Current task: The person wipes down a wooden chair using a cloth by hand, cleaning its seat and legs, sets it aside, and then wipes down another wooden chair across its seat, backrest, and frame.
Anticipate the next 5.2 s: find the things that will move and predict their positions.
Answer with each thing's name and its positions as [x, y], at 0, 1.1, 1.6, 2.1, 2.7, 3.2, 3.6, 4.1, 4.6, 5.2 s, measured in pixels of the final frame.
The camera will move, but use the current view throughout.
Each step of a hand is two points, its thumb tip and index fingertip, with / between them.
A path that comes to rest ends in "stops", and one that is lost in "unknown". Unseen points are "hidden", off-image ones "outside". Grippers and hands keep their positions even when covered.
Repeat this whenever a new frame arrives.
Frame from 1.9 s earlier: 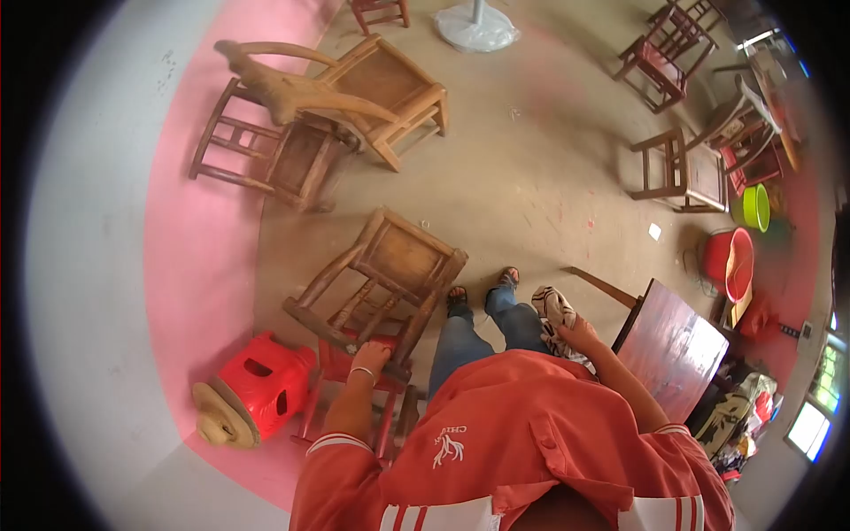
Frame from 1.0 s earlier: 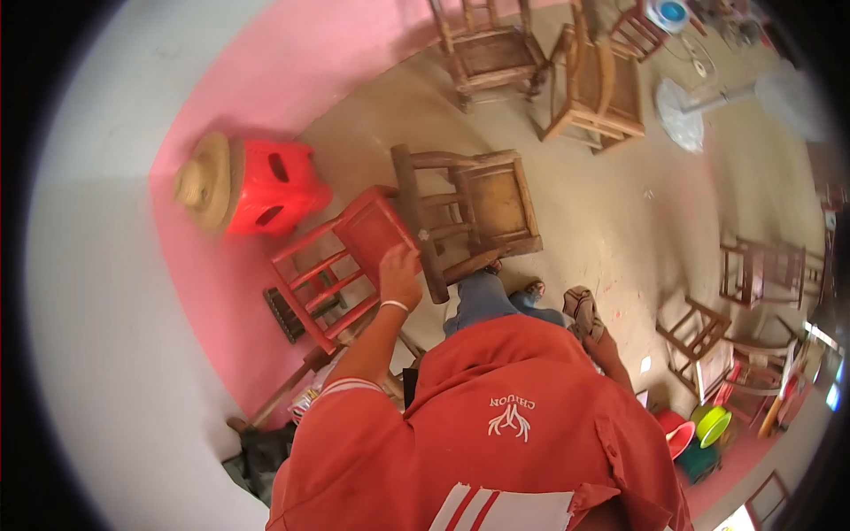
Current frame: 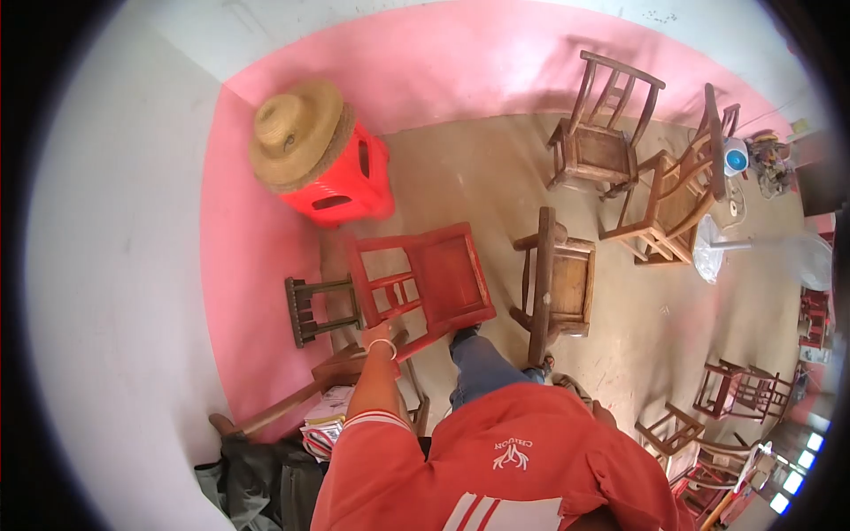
beige striped cloth: [571, 388] [570, 391] [574, 405] [588, 376] [627, 319] [643, 300] [641, 280] [648, 294] [620, 404] [602, 397]
worn dark brown wooden chair with taped corner: [600, 139] [600, 139] [600, 139] [600, 139] [600, 139] [600, 139] [613, 137] [636, 159] [649, 209] [641, 270]
small brown wooden chair with tan seat: [558, 283] [559, 282] [547, 256] [478, 218] [500, 207] stops
red painted wooden chair: [425, 281] [370, 258] [370, 258] [370, 258] [370, 258] hidden hidden hidden hidden hidden
left hand: [387, 322]/[377, 324] [543, 303]/[522, 298] [539, 242]/[534, 243] [439, 220]/[430, 217] [539, 241]/[528, 209] [611, 76]/[612, 56] [620, 83]/[614, 80] [655, 124]/[652, 122] [673, 193]/[669, 188] [671, 260]/[669, 257]
right hand: [580, 415]/[595, 407] [570, 420]/[583, 414] [567, 431]/[580, 433] [589, 406]/[602, 402] [635, 346]/[638, 346] [640, 309]/[640, 323] [643, 290]/[642, 302] [644, 312]/[644, 319] [610, 406]/[607, 414] [591, 409]/[592, 412]

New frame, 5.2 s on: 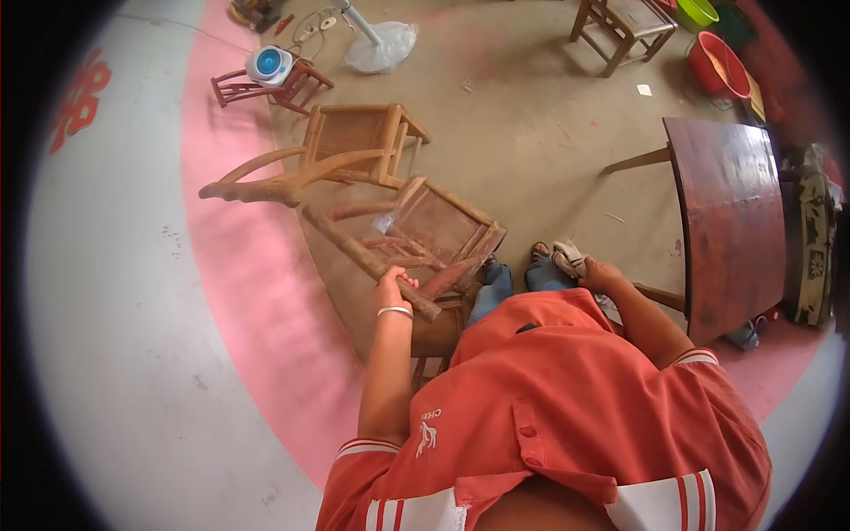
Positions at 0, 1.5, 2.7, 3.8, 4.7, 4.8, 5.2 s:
beige striped cloth: [571, 260] [485, 236] [498, 167] [494, 206] [487, 204] [482, 204] [492, 146]
worn dark brown wooden chair with taped corner: [428, 236] [477, 157] [477, 157] [453, 182] [448, 180] [446, 176] [445, 171]
tall light brown wooden chair with carved back: [343, 149] [333, 154] [322, 164] stops
left hand: [400, 266]/[398, 271] [254, 204]/[276, 187] [411, 166]/[403, 154] [397, 185]/[401, 176] [396, 186]/[395, 177] [396, 185]/[393, 176] [395, 173]/[389, 159]
right hand: [582, 283]/[589, 266] [495, 257]/[509, 246] [505, 161]/[515, 155] [487, 212]/[486, 206] [490, 207]/[495, 197] [492, 201]/[497, 197] [478, 133]/[491, 122]

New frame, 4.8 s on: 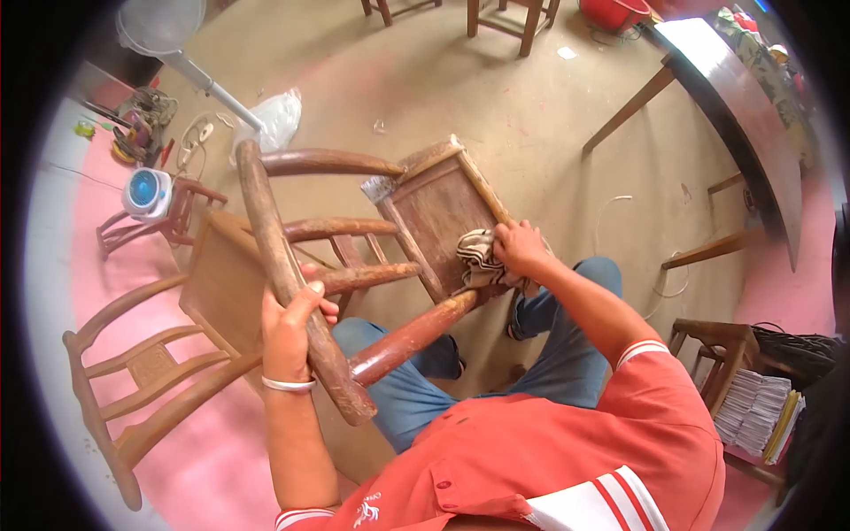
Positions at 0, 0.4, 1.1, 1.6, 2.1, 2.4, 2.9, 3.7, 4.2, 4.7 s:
beige striped cloth: [483, 258] [453, 165] [371, 171] [304, 148] [400, 223] [270, 216] [433, 257] [433, 249] [387, 348] [450, 272]
worn dark brown wooden chair with taped corner: [412, 232] [406, 219] [403, 247] [387, 255] [389, 264] [404, 249] [394, 251] [396, 263] [418, 256] [411, 273]
left hand: [316, 282]/[305, 268] [303, 257]/[282, 233] [304, 262]/[276, 240] [297, 267]/[274, 245] [292, 252]/[280, 239] [259, 254]/[272, 240] [260, 252]/[285, 251] [260, 255]/[285, 256] [260, 249]/[287, 251] [259, 246]/[287, 245]
right hand: [497, 245]/[501, 235] [426, 154]/[436, 132] [375, 144]/[376, 138] [326, 159]/[326, 139] [402, 248]/[409, 242] [276, 225]/[285, 197] [447, 243]/[459, 233] [446, 243]/[452, 237] [401, 380]/[399, 356] [458, 282]/[451, 252]

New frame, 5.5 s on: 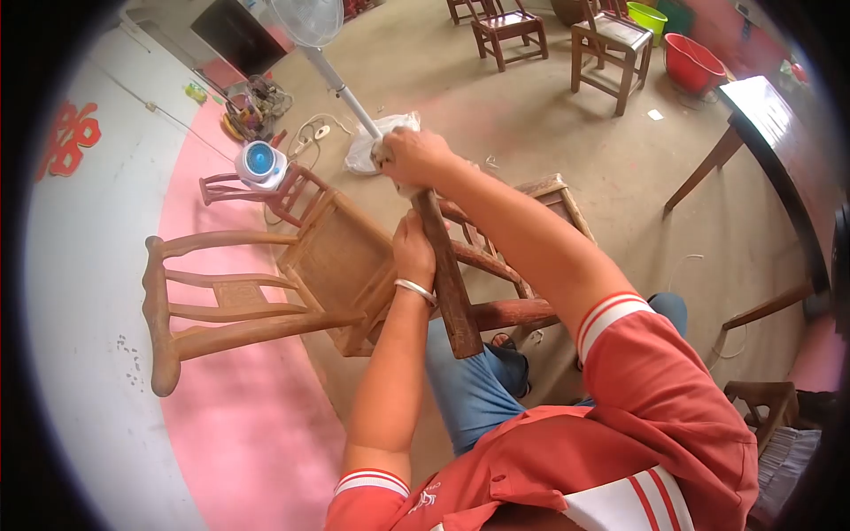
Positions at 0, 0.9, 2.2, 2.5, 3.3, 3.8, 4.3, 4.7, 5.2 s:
beige striped cloth: [389, 157] [394, 388] [520, 243] [502, 190] [542, 233] [592, 240] [559, 252] [565, 265] [553, 254]
worn dark brown wooden chair with taped corner: [498, 259] [523, 296] [579, 240] [568, 267] [578, 234] [573, 205] [568, 213] [567, 215] [573, 211]
left hand: [412, 209]/[435, 216] [338, 389]/[366, 366] [502, 206]/[493, 193] [601, 198]/[584, 174] [575, 236]/[569, 232] [619, 261]/[615, 249] [623, 281]/[617, 274] [506, 220]/[517, 225] [499, 195]/[510, 195]
right hand: [390, 167]/[397, 151] [414, 234]/[419, 224] [578, 197]/[590, 135] [600, 196]/[607, 171] [625, 162]/[635, 143] [638, 152]/[645, 139] [631, 158]/[639, 144] [629, 160]/[637, 138] [630, 165]/[638, 139]

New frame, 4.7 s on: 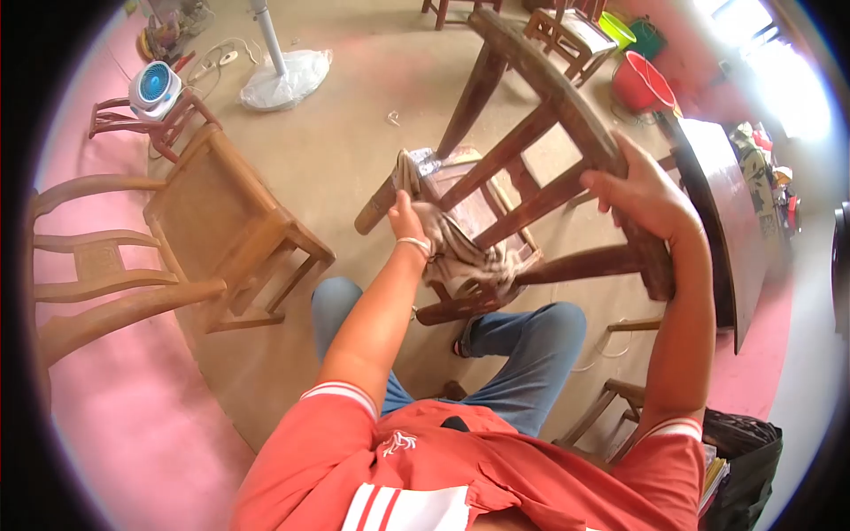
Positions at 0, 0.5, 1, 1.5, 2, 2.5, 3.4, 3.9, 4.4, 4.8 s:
beige striped cloth: [454, 252] [443, 238] [401, 135] [408, 146] [472, 92] [414, 134] [412, 222] [463, 237] [503, 295] [507, 282]
worn dark brown wooden chair with taped corner: [475, 210] [485, 207] [490, 205] [518, 213] [516, 210] [483, 203] [475, 209] [491, 207] [493, 209] [514, 204]
left hand: [396, 191]/[407, 198] [395, 162]/[407, 164] [447, 133]/[431, 125] [388, 102]/[390, 108] [487, 102]/[466, 75] [378, 132]/[379, 116] [438, 232]/[418, 217] [449, 209]/[462, 211] [505, 326]/[520, 306] [521, 315]/[527, 297]
right hand: [583, 176]/[594, 149] [583, 182]/[594, 150] [586, 183]/[593, 153] [596, 185]/[602, 156] [610, 177]/[612, 154] [615, 160]/[619, 136] [609, 158]/[612, 141] [609, 160]/[611, 144] [613, 157]/[618, 142] [613, 162]/[613, 148]

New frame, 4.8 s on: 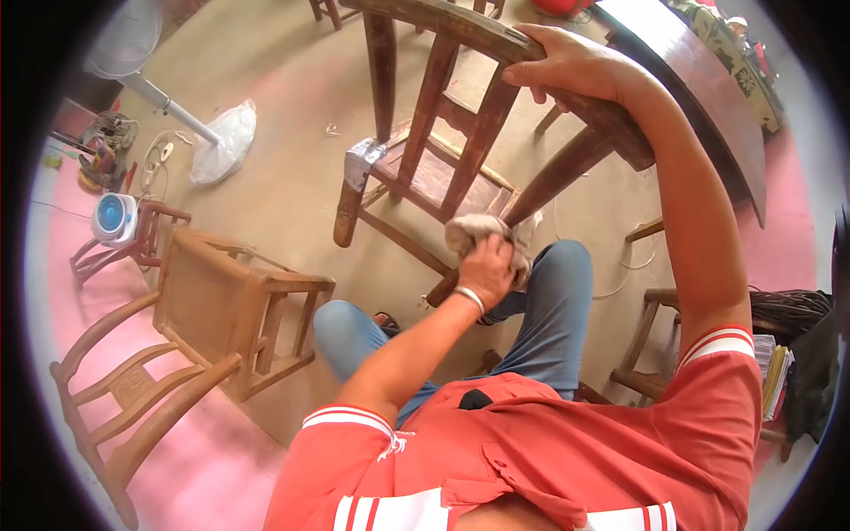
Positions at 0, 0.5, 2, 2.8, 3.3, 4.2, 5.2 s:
beige striped cloth: [485, 242] [469, 277] [366, 195] [407, 155] [387, 237] [449, 230] [398, 243]
worn dark brown wooden chair with taped corner: [436, 170] [479, 190] [373, 278] [372, 227] [371, 219] [366, 226] [348, 223]
left hand: [512, 269]/[511, 249] [479, 288]/[453, 239] [313, 359]/[242, 337] [297, 316]/[272, 284] [282, 289]/[263, 262] [267, 271]/[252, 258] [268, 272]/[245, 256]
right hand: [504, 77]/[506, 62] [451, 139]/[464, 112] [367, 193]/[369, 172] [410, 186]/[415, 155] [410, 274]/[398, 241] [463, 241]/[446, 215] [402, 251]/[386, 234]

